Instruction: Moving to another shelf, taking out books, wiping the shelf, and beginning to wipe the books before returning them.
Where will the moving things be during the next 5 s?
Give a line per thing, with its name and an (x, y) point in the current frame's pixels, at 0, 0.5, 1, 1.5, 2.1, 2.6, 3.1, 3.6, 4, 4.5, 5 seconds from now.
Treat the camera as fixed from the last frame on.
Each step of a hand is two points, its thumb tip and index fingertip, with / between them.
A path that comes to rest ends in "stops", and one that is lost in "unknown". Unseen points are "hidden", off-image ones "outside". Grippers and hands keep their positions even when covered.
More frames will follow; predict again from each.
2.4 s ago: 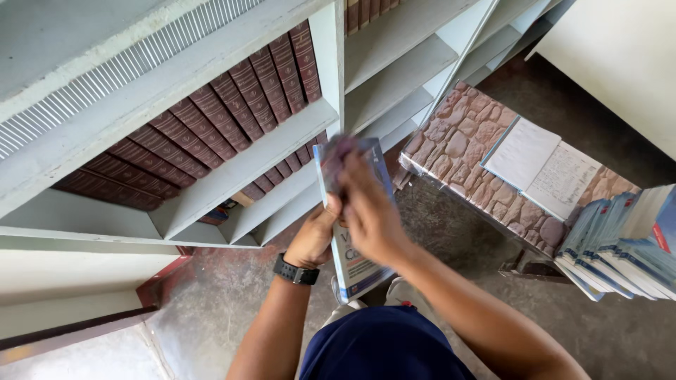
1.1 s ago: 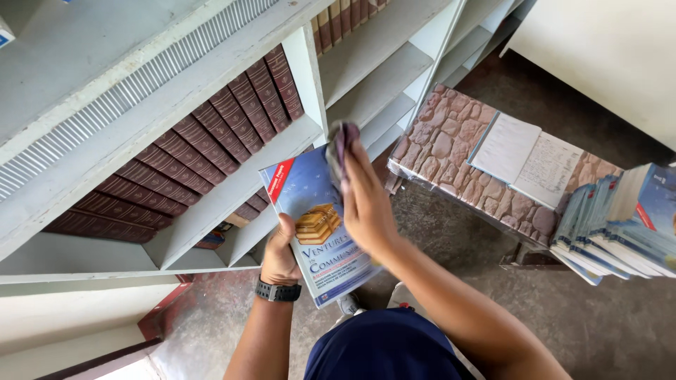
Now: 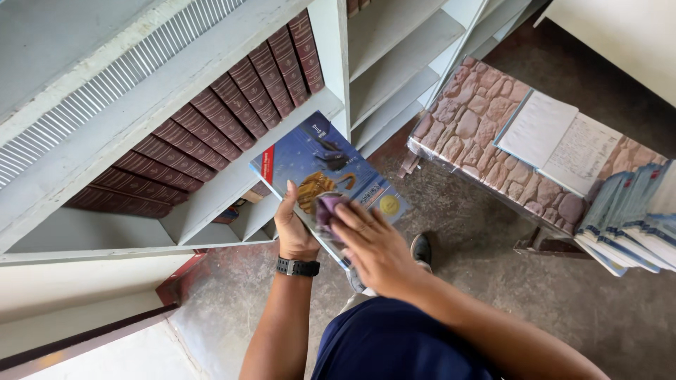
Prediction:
purple patterned cloth: (328, 211) (452, 126) (314, 176) (325, 183) (404, 142) (332, 205) (439, 156) (352, 199) (426, 203) (404, 167) (300, 218)
blue Ventures in Communication textbook: (330, 195) (327, 202) (375, 221) (332, 203) (330, 211) (310, 181) (333, 191) (316, 183) (358, 158) (317, 181) (330, 183)
left hand: (290, 182)/(324, 176) (298, 203)/(312, 184) (356, 240)/(360, 212) (341, 233)/(343, 208) (323, 218)/(325, 200) (289, 186)/(289, 184) (309, 198)/(311, 185) (329, 171)/(302, 167) (293, 200)/(285, 192) (278, 178)/(300, 166) (264, 183)/(303, 167)
right hand: (347, 255)/(333, 231) (457, 169)/(457, 140) (329, 220)/(310, 198) (359, 209)/(335, 196) (416, 159)/(400, 145) (359, 237)/(339, 216) (456, 155)/(446, 147) (368, 228)/(357, 212) (411, 189)/(410, 173) (413, 182)/(414, 178) (313, 255)/(298, 221)

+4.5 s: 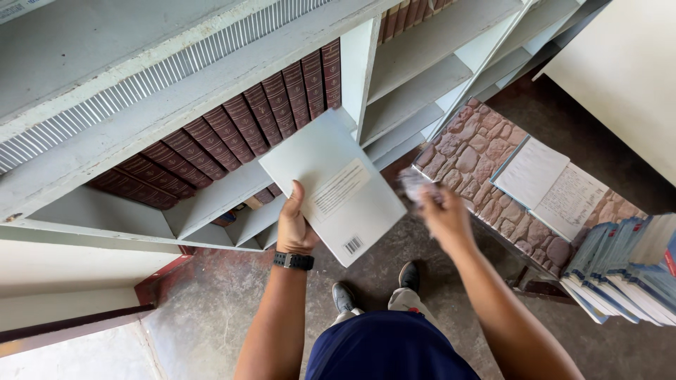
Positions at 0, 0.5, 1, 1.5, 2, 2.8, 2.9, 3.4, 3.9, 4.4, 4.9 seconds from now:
purple patterned cloth: (415, 187) (314, 220) (310, 239) (426, 157) (337, 182) (385, 142) (405, 133) (389, 223) (353, 202) (297, 168) (193, 106)
blue Ventures in Communication textbook: (333, 188) (344, 192) (326, 193) (315, 191) (370, 224) (335, 209) (330, 210) (294, 183) (355, 215) (339, 172) outside
left hand: (297, 180)/(318, 173) (283, 183)/(321, 173) (271, 179)/(312, 178) (299, 199)/(300, 181) (351, 238)/(350, 208) (333, 226)/(330, 214) (330, 224)/(327, 211) (274, 205)/(264, 182) (301, 193)/(322, 185) (278, 183)/(290, 149) (151, 52)/(93, 24)
right hand: (422, 202)/(424, 198) (322, 257)/(312, 222) (326, 274)/(309, 245) (436, 160)/(436, 135) (318, 255)/(294, 226) (409, 136)/(394, 129) (425, 138)/(417, 117) (382, 192)/(379, 191) (355, 191)/(344, 166) (402, 199)/(362, 180) outside

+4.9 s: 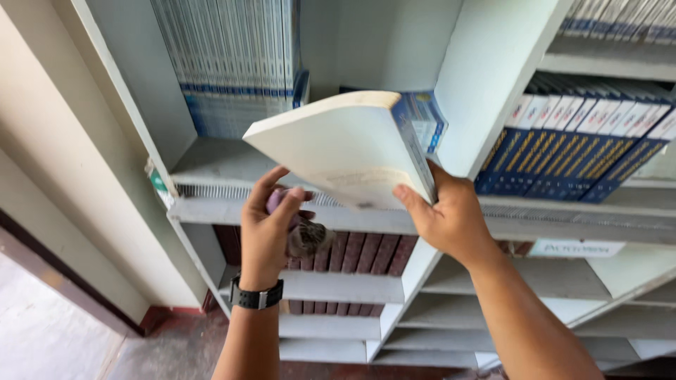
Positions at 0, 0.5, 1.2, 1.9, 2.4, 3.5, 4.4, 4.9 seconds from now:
purple patterned cloth: (299, 227) (308, 181) (326, 162) (331, 142) (462, 318) outside outside outside
blue Ventures in Communication textbook: (349, 148) (380, 111) (387, 101) (386, 99) (426, 114) hidden hidden hidden
left hand: (300, 196)/(287, 173) (327, 155)/(323, 150) (349, 122)/(339, 112) (342, 110)/(337, 97) (472, 308)/(479, 309) outside outside outside
right hand: (394, 193)/(407, 184) (407, 144)/(393, 114) (404, 129)/(405, 114) (400, 142)/(408, 108) (447, 331)/(459, 306) outside outside outside

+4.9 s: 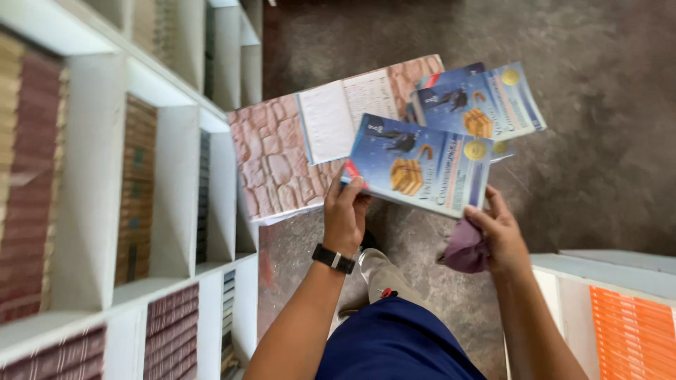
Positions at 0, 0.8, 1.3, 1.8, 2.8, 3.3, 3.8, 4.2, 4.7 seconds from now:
purple patterned cloth: (466, 247) outside outside outside outside outside outside outside outside
blue Ventures in Communication textbook: (418, 167) outside outside outside outside outside outside outside outside
left hand: (362, 183)/(348, 166) outside outside outside outside outside outside outside outside
right hand: (470, 213)/(478, 187) outside outside outside outside outside outside outside outside

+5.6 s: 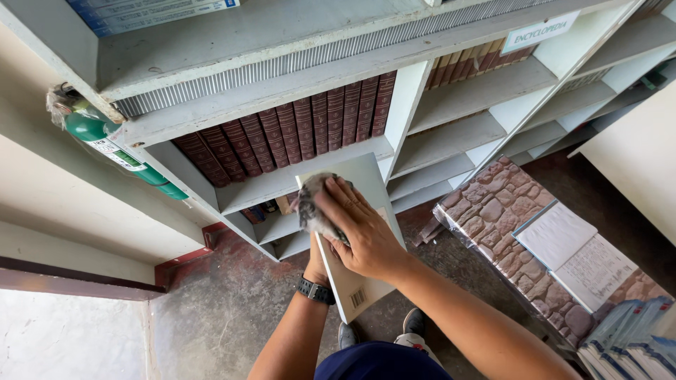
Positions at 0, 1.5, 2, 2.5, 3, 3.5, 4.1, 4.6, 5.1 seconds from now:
purple patterned cloth: (320, 203) hidden (440, 228) (438, 176) (463, 205) (458, 174) outside (345, 11) (344, 14)
blue Ventures in Communication textbook: (354, 237) (330, 219) (390, 198) (326, 193) (345, 178) (361, 159) outside outside outside
left hand: (297, 230)/(318, 208) (312, 199)/(324, 186) (336, 242)/(330, 192) (306, 214)/(308, 211) (326, 194)/(332, 188) (329, 126)/(339, 129) outside outside outside
right hand: (324, 238)/(317, 201) (396, 255)/(394, 210) (417, 211)/(420, 190) (442, 141)/(426, 130) (453, 171)/(431, 176) (421, 145)/(403, 139) outside outside outside

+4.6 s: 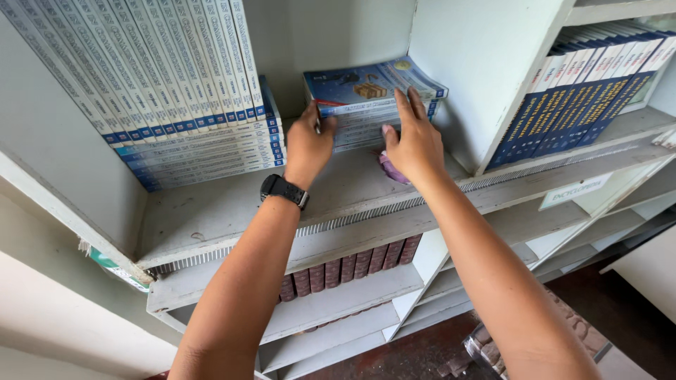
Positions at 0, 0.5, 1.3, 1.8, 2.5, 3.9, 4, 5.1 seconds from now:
purple patterned cloth: (392, 167) (390, 166) outside outside outside (552, 369) (477, 372) (418, 345)
blue Ventures in Communication textbook: (372, 85) (372, 82) (414, 93) hidden hidden hidden hidden hidden
blue Ventures in Communication textbook: outside outside outside outside outside (433, 376) (436, 379) outside
left hand: (339, 120)/(319, 104) (361, 149)/(317, 116) outside outside outside (406, 364)/(417, 361) outside/(433, 373) (364, 367)/(406, 359)
right hand: (392, 133)/(398, 96) (383, 141)/(399, 96) outside outside outside (534, 375)/(501, 363) outside outside/(388, 353)

